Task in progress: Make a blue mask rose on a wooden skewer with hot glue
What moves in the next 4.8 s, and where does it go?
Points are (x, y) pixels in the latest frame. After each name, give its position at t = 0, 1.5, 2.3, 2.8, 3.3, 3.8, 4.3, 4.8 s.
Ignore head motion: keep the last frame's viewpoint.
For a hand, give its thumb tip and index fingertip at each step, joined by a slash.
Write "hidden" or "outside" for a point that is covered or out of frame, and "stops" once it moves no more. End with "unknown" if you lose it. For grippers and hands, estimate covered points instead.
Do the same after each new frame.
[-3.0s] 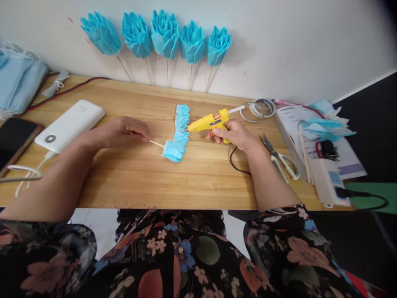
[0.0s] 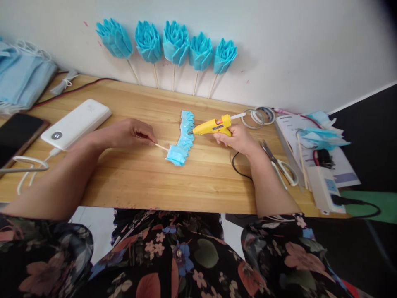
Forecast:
right hand: (211, 135)/(219, 141) (210, 138)/(214, 142) (210, 136)/(215, 141) (214, 133)/(214, 141) (211, 138)/(212, 143) (212, 134)/(212, 141) (213, 134)/(213, 140) (208, 141)/(209, 144)

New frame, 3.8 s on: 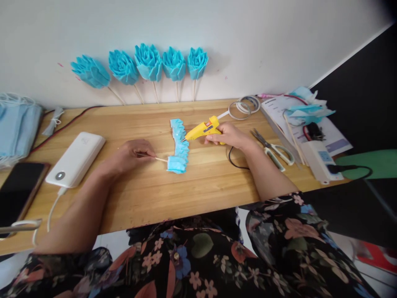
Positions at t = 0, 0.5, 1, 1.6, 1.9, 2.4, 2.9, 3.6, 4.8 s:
yellow hot glue gun: (206, 129) (207, 127) (202, 136) (205, 131) (203, 136) (205, 133) (205, 131) (202, 137) (202, 127)
right hand: (204, 137)/(206, 142) (204, 137)/(206, 141) (202, 145)/(204, 146) (203, 140)/(206, 144) (202, 145)/(205, 147) (203, 141)/(206, 145) (203, 139)/(205, 142) (202, 148)/(204, 147) (200, 136)/(203, 140)

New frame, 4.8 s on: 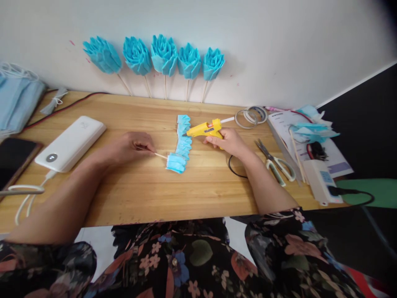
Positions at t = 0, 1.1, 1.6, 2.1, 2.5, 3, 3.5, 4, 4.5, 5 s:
yellow hot glue gun: (208, 129) (213, 122) (214, 121) (219, 116) (219, 114) (216, 117) (215, 118) (215, 119) (210, 130) (206, 135)
wooden skewer with partly rolled blue petal strip: (178, 156) (179, 154) (181, 146) (181, 148) (177, 153) (179, 150) (179, 146) (176, 154) (174, 158) (175, 157)
right hand: (204, 138)/(206, 142) (209, 129)/(208, 137) (210, 128)/(207, 131) (217, 119)/(209, 124) (215, 116)/(208, 121) (214, 122)/(207, 126) (213, 123)/(206, 128) (213, 126)/(208, 133) (210, 136)/(206, 147) (204, 143)/(209, 150)

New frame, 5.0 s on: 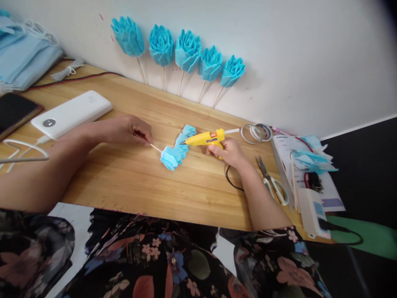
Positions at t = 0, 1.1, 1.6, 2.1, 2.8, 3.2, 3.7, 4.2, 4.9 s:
yellow hot glue gun: (210, 138) (210, 138) (217, 134) (215, 133) (214, 135) (214, 135) (212, 135) (217, 130) (216, 131)
right hand: (206, 146)/(209, 154) (206, 146)/(211, 154) (212, 141)/(210, 149) (211, 140)/(210, 149) (210, 142)/(212, 151) (210, 142)/(212, 151) (208, 142)/(211, 152) (215, 136)/(209, 144) (212, 137)/(212, 147)

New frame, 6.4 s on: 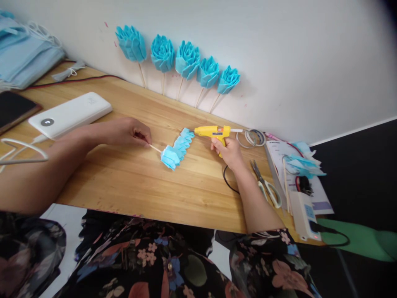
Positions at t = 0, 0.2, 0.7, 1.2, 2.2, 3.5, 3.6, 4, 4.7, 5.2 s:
yellow hot glue gun: (215, 132) (216, 132) (213, 134) (218, 131) (217, 131) (210, 143) (209, 143) (206, 145) (228, 129) (224, 129)
left hand: (149, 146)/(146, 146) (150, 146)/(146, 146) (150, 146)/(146, 146) (150, 146)/(146, 146) (156, 143)/(154, 144) (154, 148)/(147, 149) stops
right hand: (210, 138)/(213, 149) (210, 138)/(213, 149) (208, 140)/(211, 149) (212, 136)/(212, 147) (212, 136)/(210, 145) (205, 150)/(209, 159) (205, 150)/(208, 159) (202, 154)/(206, 158) (225, 132)/(218, 140) (219, 131)/(216, 136)

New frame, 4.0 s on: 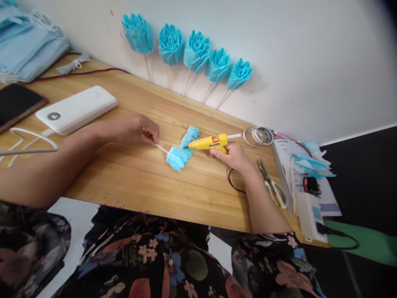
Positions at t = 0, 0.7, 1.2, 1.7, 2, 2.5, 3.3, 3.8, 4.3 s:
yellow hot glue gun: (212, 142) (236, 127) (231, 126) (230, 125) (240, 120) (245, 117) (243, 129) (236, 141) (236, 141)
right hand: (208, 151)/(212, 156) (233, 130)/(225, 138) (227, 129)/(222, 134) (227, 127)/(221, 132) (240, 121)/(230, 124) (232, 133)/(238, 126) (236, 136)/(237, 135) (246, 155)/(242, 147) (241, 164)/(236, 155)

